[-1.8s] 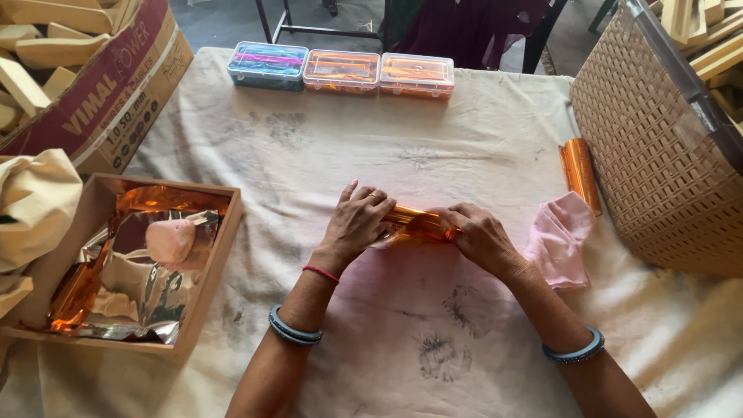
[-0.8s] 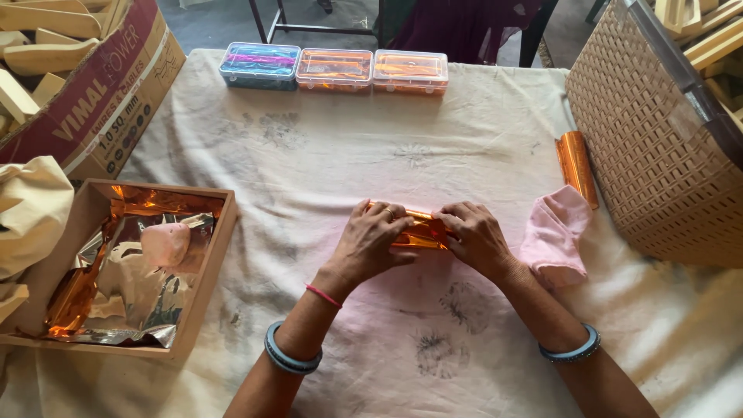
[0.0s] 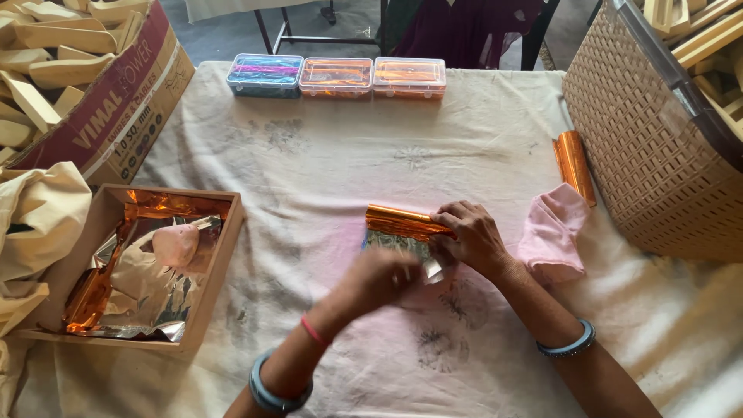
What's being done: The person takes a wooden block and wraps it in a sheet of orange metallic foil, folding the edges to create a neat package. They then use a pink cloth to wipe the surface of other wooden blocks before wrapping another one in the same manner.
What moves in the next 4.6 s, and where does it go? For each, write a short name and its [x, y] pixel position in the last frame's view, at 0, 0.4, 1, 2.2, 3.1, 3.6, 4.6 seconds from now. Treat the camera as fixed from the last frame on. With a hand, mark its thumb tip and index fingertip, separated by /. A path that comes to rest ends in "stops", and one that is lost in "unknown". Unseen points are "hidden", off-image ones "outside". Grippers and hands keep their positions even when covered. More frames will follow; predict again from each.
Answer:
orange metallic foil roll: [411, 222] [429, 232] [413, 225] [431, 234] [424, 230] [421, 232] [411, 247]
left hand: [419, 281]/[415, 280] [416, 232]/[420, 214] [428, 265]/[414, 262] [414, 229]/[418, 220] [405, 227]/[397, 233] [406, 245]/[404, 229] [414, 300]/[400, 286]
right hand: [438, 237]/[435, 217] [441, 238]/[438, 218] [431, 242]/[436, 221] [448, 237]/[438, 219] [441, 245]/[440, 228] [437, 246]/[437, 227] [435, 261]/[435, 240]

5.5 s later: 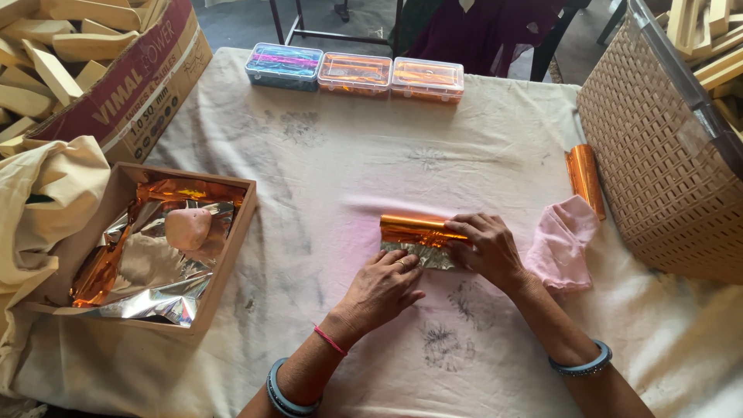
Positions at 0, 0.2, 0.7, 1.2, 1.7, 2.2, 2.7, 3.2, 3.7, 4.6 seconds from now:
orange metallic foil roll: [425, 230] [428, 225] [428, 229] [428, 233] [428, 237] [430, 240] [432, 246] [429, 250] stops
left hand: [422, 295]/[416, 269] [429, 305]/[418, 275] [451, 342]/[428, 321] [445, 336]/[431, 318] [401, 250]/[401, 255] [406, 247]/[408, 226] [404, 251]/[407, 232] [410, 255]/[403, 238] [409, 262]/[404, 242] [406, 261]/[402, 239]
right hand: [447, 245]/[448, 224] [450, 239]/[451, 220] [452, 244]/[451, 224] [450, 245]/[445, 225] [449, 254]/[442, 228] [446, 257]/[443, 230] [451, 253]/[442, 234] [446, 263]/[441, 241] [449, 262]/[441, 245] [447, 268]/[438, 245]

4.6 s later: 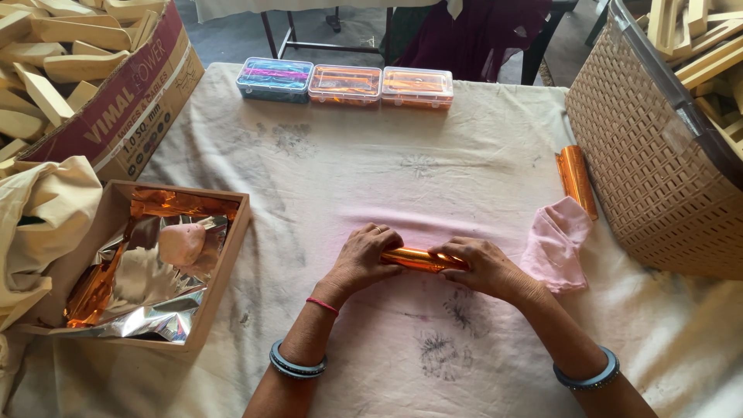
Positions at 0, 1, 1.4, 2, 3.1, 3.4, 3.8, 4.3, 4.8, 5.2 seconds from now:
orange metallic foil roll: [423, 260] [422, 260] [426, 258] [425, 258] [495, 172] [545, 155] [549, 166] stops
left hand: [401, 270]/[396, 248] [402, 271]/[394, 248] [403, 272]/[393, 248] [402, 271]/[394, 247] [410, 271]/[400, 228] [412, 273]/[401, 237] stops
right hand: [442, 276]/[432, 253] [440, 279]/[431, 253] [441, 277]/[432, 252] [440, 279]/[432, 253] [498, 197]/[509, 179] [538, 172]/[556, 161] [546, 183]/[562, 176] [550, 187]/[564, 172] [553, 183]/[562, 173] [550, 190]/[562, 174]

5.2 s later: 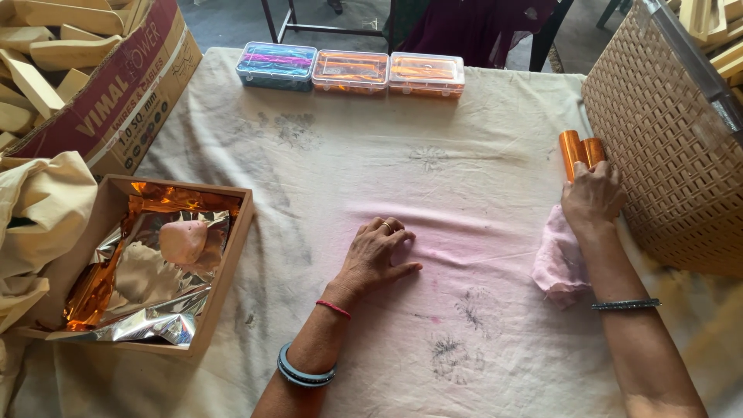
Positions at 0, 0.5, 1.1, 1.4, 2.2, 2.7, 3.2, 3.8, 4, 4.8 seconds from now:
pink cloth: [558, 254] [558, 254] [568, 253] [554, 303] [505, 335] [455, 281] [527, 226] [566, 242] stops
left hand: [420, 269]/[411, 237] [454, 277]/[445, 237] [566, 262]/[575, 206] [538, 309]/[537, 294] [475, 335]/[475, 322] [426, 261]/[432, 255] [414, 248]/[424, 253] [429, 258]/[433, 261] [433, 259]/[438, 260] [441, 259]/[446, 261]
right hand: [565, 185]/[578, 168] [564, 189]/[577, 170] [558, 188]/[572, 170] [562, 189]/[573, 169] [490, 218]/[496, 194] [502, 286]/[494, 244] [517, 251]/[506, 216] outside outside unknown

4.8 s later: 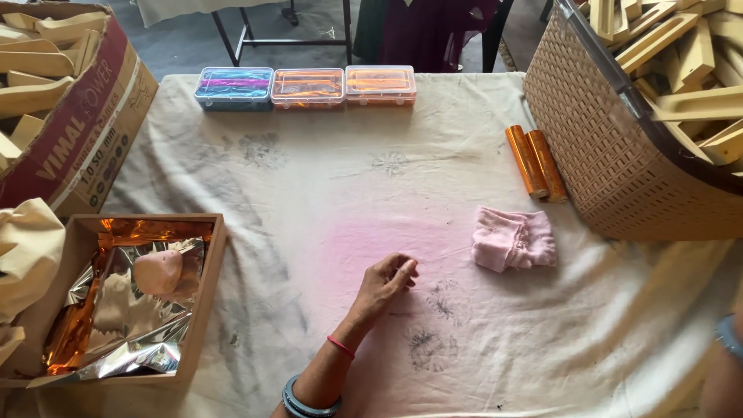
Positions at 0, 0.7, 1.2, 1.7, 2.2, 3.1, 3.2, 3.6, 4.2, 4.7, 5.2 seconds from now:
pink cloth: [513, 239] [513, 239] [513, 239] [509, 231] [439, 238] [425, 241] [430, 239] [396, 249] [425, 231] [422, 220] [432, 216]
slotted wooden block: hidden [416, 257] [469, 192] [462, 188] stops
left hand: [410, 262]/[415, 264] [377, 236]/[381, 231] [389, 253]/[382, 235] [399, 263]/[391, 236] [401, 267]/[393, 234] [397, 266]/[395, 233] [397, 266]/[395, 232] [391, 263]/[394, 232] [395, 267]/[396, 235] [405, 262]/[397, 243] [406, 259]/[392, 237]

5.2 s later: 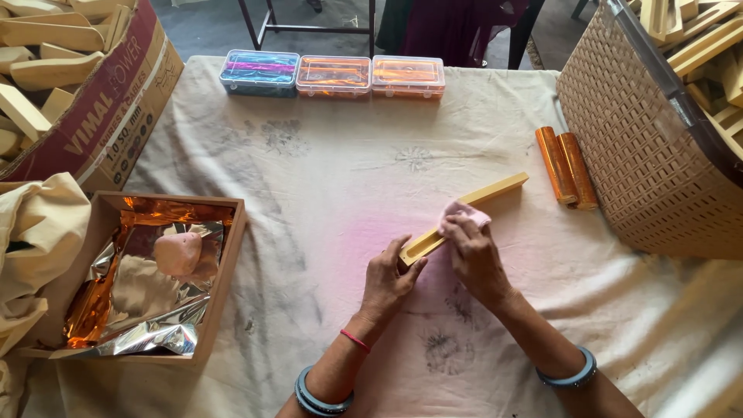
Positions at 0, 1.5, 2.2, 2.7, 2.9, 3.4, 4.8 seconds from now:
pink cloth: [463, 219] [441, 231] [451, 229] [464, 217] [425, 239] [432, 255] [505, 215]
slotted wooden block: [425, 242] [420, 246] [422, 235] [425, 238] [422, 229] [424, 227] [344, 198]
slotted wooden block: [492, 190] [492, 190] [492, 190] [492, 190] [492, 190] [492, 190] [451, 222]
left hand: [425, 260]/[412, 237] [419, 272]/[419, 241] [423, 259]/[417, 234] [420, 258]/[417, 245] [404, 244]/[413, 247] [410, 250]/[410, 233] [426, 246]/[415, 239]
right hand: [451, 236]/[445, 226] [426, 255]/[415, 251] [444, 236]/[437, 224] [445, 233]/[441, 218] [421, 258]/[409, 247] [427, 259]/[419, 256] [520, 207]/[510, 195]

